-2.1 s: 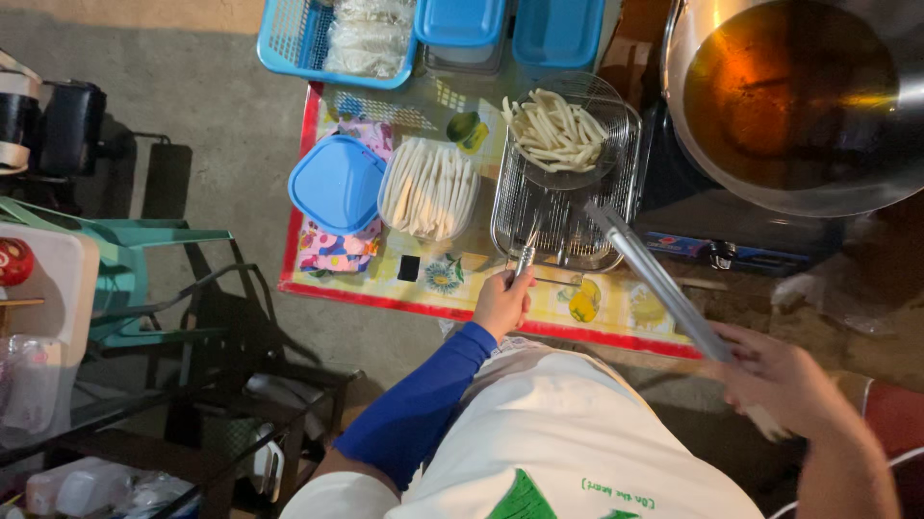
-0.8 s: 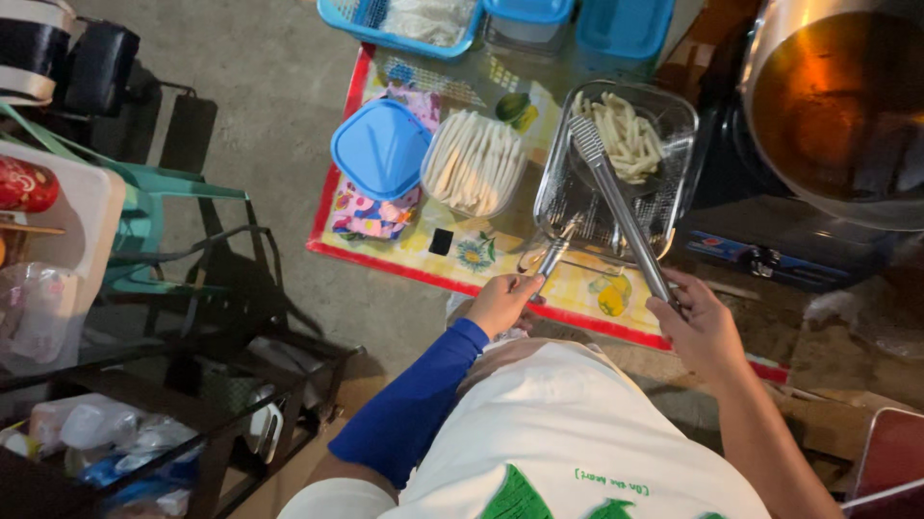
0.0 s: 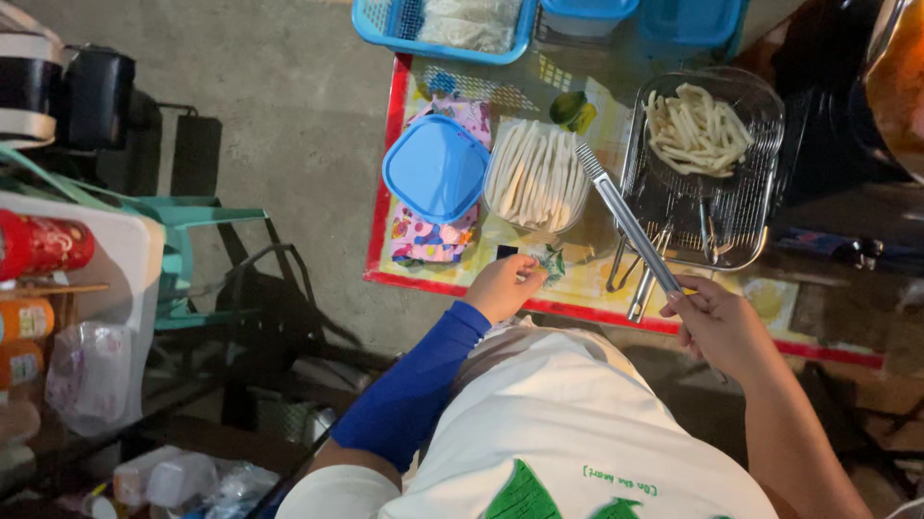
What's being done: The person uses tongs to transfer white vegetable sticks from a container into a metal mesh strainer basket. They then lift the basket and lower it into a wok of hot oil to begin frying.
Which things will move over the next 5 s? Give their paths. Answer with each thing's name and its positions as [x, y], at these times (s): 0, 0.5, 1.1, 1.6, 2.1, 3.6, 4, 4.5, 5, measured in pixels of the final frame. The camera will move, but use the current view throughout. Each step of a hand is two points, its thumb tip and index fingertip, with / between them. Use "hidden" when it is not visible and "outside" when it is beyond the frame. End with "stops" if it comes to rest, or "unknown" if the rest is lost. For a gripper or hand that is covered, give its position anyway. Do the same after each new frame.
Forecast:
long metal tongs: [644, 248] [641, 246] [658, 242] [763, 206] [706, 186] [685, 199] [761, 192] [634, 218] [613, 211]
white vegetable stick: hidden hidden [596, 159] [709, 134] [694, 123] [694, 123] hidden hidden hidden
small bunch of white vegetable sticks: hidden hidden hidden hidden hidden [609, 156] [690, 139] [696, 129] [696, 129]
left hand: [544, 277]/[533, 265] [545, 281]/[536, 265] [556, 286]/[549, 272] [574, 284]/[565, 270] [576, 283]/[564, 268] [588, 287]/[577, 269] [591, 288]/[577, 272] [591, 292]/[581, 260] [586, 296]/[575, 267]
right hand: [673, 298]/[669, 285] [663, 306]/[674, 285] [687, 312]/[698, 290] [776, 279]/[792, 256] [732, 260]/[743, 238] [726, 279]/[729, 252] [778, 265]/[799, 245] [673, 268]/[674, 250] [643, 253]/[645, 235]

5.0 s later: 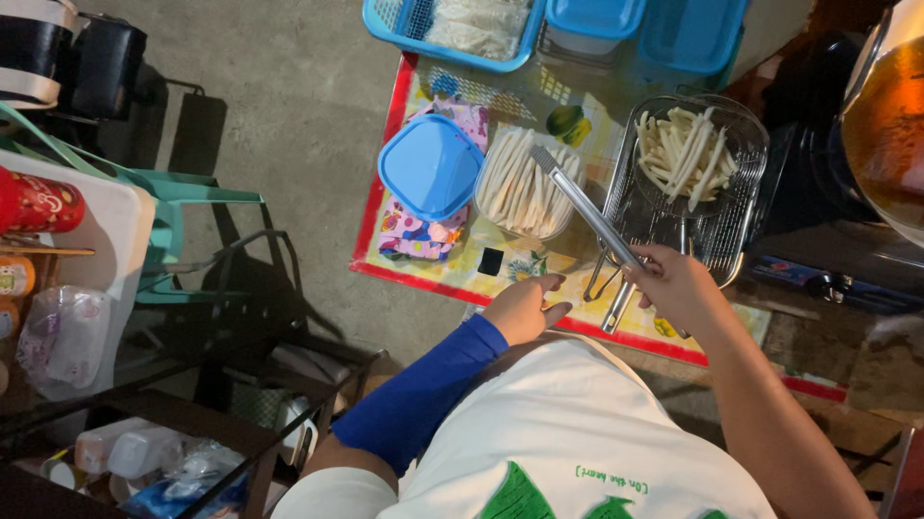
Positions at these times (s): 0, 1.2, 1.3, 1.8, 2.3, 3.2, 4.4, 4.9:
long metal tongs: [602, 228] [770, 260] [764, 249] [680, 226] [597, 225] [686, 240] [631, 239] [631, 238]
small bunch of white vegetable sticks: [540, 187] [719, 169] [717, 169] [719, 160] [719, 160] hidden hidden hidden
small bunch of white vegetable sticks: hidden hidden hidden hidden [540, 187] [599, 158] [697, 144] [697, 144]
left hand: [568, 308]/[560, 279] [576, 306]/[566, 284] [576, 307]/[567, 284] [571, 305]/[561, 281] [562, 313]/[551, 288] [577, 309]/[570, 285] [578, 310]/[571, 284] [604, 315]/[603, 278]
right hand: [627, 271]/[631, 254] [781, 321]/[792, 303] [770, 307]/[782, 288] [694, 285]/[703, 267] [625, 263]/[626, 249] [720, 303]/[720, 285] [659, 288]/[662, 270] [655, 274]/[653, 266]

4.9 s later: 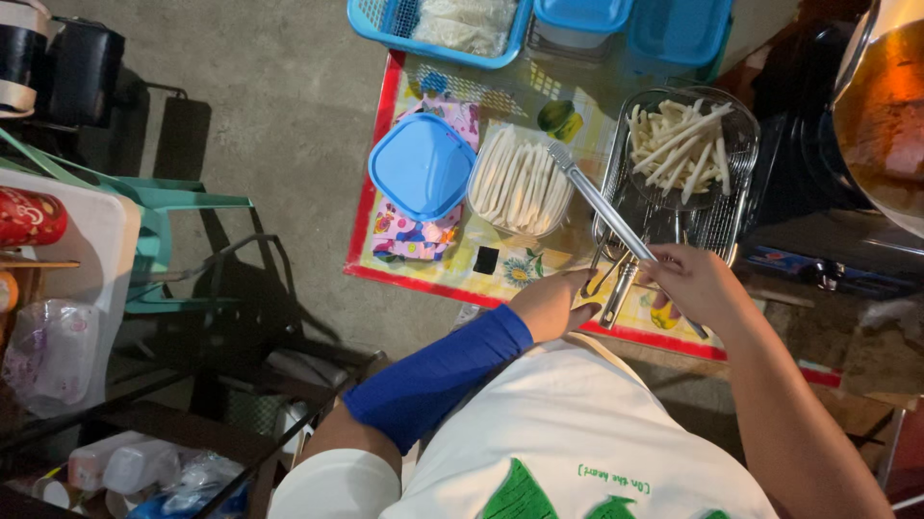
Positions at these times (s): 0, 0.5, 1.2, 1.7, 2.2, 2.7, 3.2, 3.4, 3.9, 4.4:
long metal tongs: [621, 231] [625, 228] [714, 237] [748, 230] [685, 227] [645, 233] [650, 209] [643, 215] [735, 210] [683, 226]
small bunch of white vegetable sticks: hidden [534, 175] [632, 152] [677, 138] [677, 138] [677, 138] [677, 138] [677, 138] hidden hidden
white vegetable stick: hidden hidden [581, 161] [581, 151] [581, 151] [581, 151] [581, 151] [587, 162] [648, 116] [686, 119]
left hand: [597, 308]/[595, 271] [587, 305]/[585, 270] [587, 297]/[576, 258] [585, 295]/[572, 255] [584, 299]/[576, 261] [591, 304]/[583, 261] stops
right hand: [646, 266]/[644, 258] [656, 268]/[654, 251] [753, 279]/[736, 273] [774, 277]/[767, 266] [719, 281]/[711, 275] [669, 264]/[665, 259] [683, 274]/[698, 248] [679, 277]/[696, 240] [763, 283]/[773, 259] [713, 293]/[721, 270]

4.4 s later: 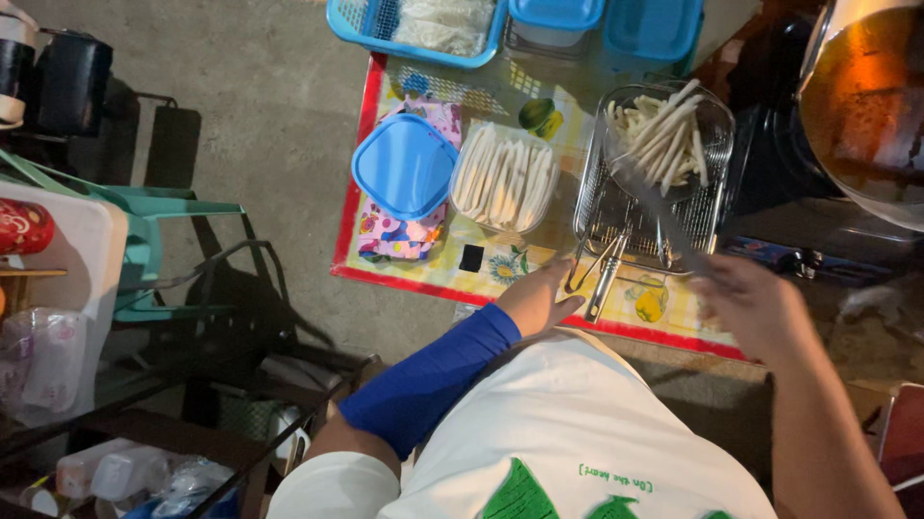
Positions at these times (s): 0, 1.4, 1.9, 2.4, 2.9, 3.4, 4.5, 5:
long metal tongs: [666, 221] [716, 208] [612, 244] [609, 239] [636, 241] [736, 224] [614, 231] [622, 231]
small bunch of white vegetable sticks: hidden hidden hidden [525, 190] [529, 182] [655, 120] [663, 125] [663, 125]
right hand: [697, 286]/[705, 263] [734, 267]/[732, 253] [639, 269]/[634, 263] [635, 262]/[627, 257] [672, 269]/[660, 263] [762, 263]/[750, 255] [639, 253]/[633, 250] [651, 256]/[646, 249]

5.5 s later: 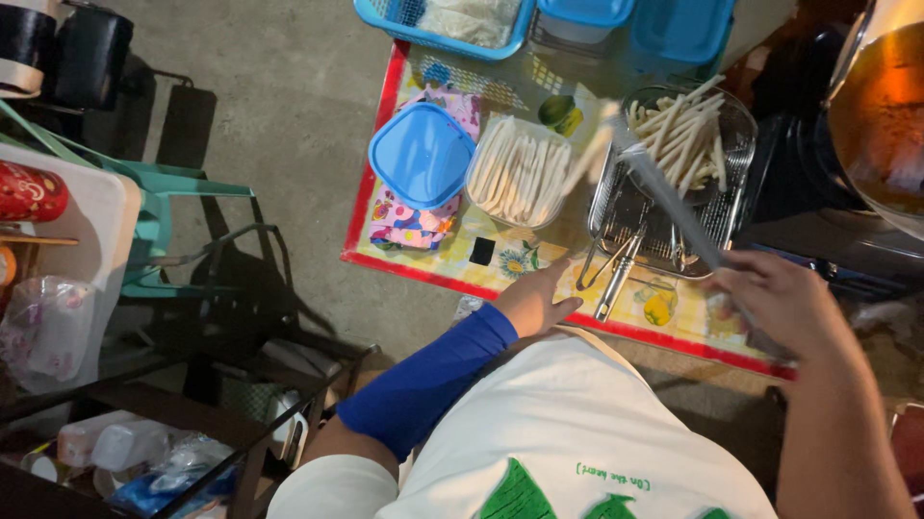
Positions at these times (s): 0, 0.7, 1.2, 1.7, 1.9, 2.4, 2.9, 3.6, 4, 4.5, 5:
long metal tongs: [689, 231] [670, 236] [638, 242] [629, 237] [634, 237] [766, 262] [632, 243] [621, 234] [684, 243] [771, 248] [687, 246]
small bunch of white vegetable sticks: [588, 153] [659, 138] [659, 138] [659, 138] [659, 138] hidden hidden hidden hidden hidden hidden
small bunch of white vegetable sticks: hidden hidden hidden hidden [545, 181] [686, 145] [684, 152] [684, 152] hidden hidden hidden
small bunch of white vegetable sticks: hidden hidden hidden hidden hidden hidden hidden [527, 181] [575, 164] [664, 139] [675, 124]
right hand: [727, 277]/[719, 264] [693, 280]/[696, 256] [669, 272]/[662, 265] [653, 263]/[649, 261] [658, 264]/[655, 263] [790, 303]/[780, 291] [670, 280]/[665, 261] [651, 263]/[645, 249] [723, 282]/[709, 275] [797, 286]/[785, 281] [721, 277]/[709, 275]

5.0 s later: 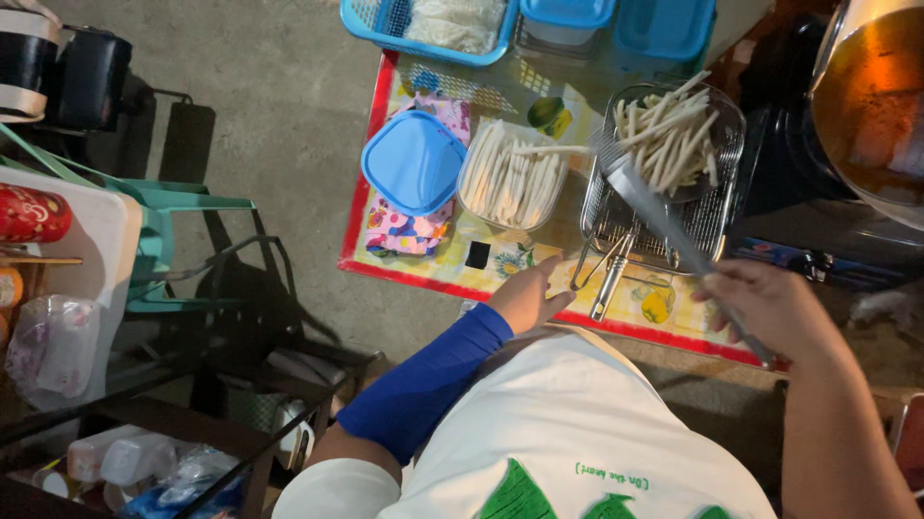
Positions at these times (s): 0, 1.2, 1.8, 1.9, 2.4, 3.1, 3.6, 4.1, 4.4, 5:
long metal tongs: [681, 248] [804, 248] [757, 236] [776, 240] [629, 163] [694, 172] [627, 161] [763, 216] [770, 225] [601, 222]
white vegetable stick: [556, 150] [691, 125] hidden hidden hidden hidden hidden hidden hidden hidden
small bunch of white vegetable sticks: hidden hidden [582, 139] [582, 139] [582, 139] [582, 139] [590, 143] [667, 112] [657, 143] [657, 143]
left hand: [570, 298]/[556, 253] [578, 306]/[563, 253] [568, 305]/[551, 263] [566, 305]/[551, 264] [578, 312]/[568, 268] [575, 304]/[565, 263] [573, 304]/[560, 266] [573, 288]/[559, 250] [584, 289]/[570, 247] [564, 295]/[548, 250]
right hand: [716, 278]/[705, 276] [830, 293]/[840, 275] [779, 284]/[795, 267] [791, 284]/[817, 264] [686, 203]/[685, 194] [734, 238]/[759, 212] [679, 195]/[679, 195] [799, 278]/[809, 252] [784, 299]/[807, 281] [632, 249]/[625, 241]

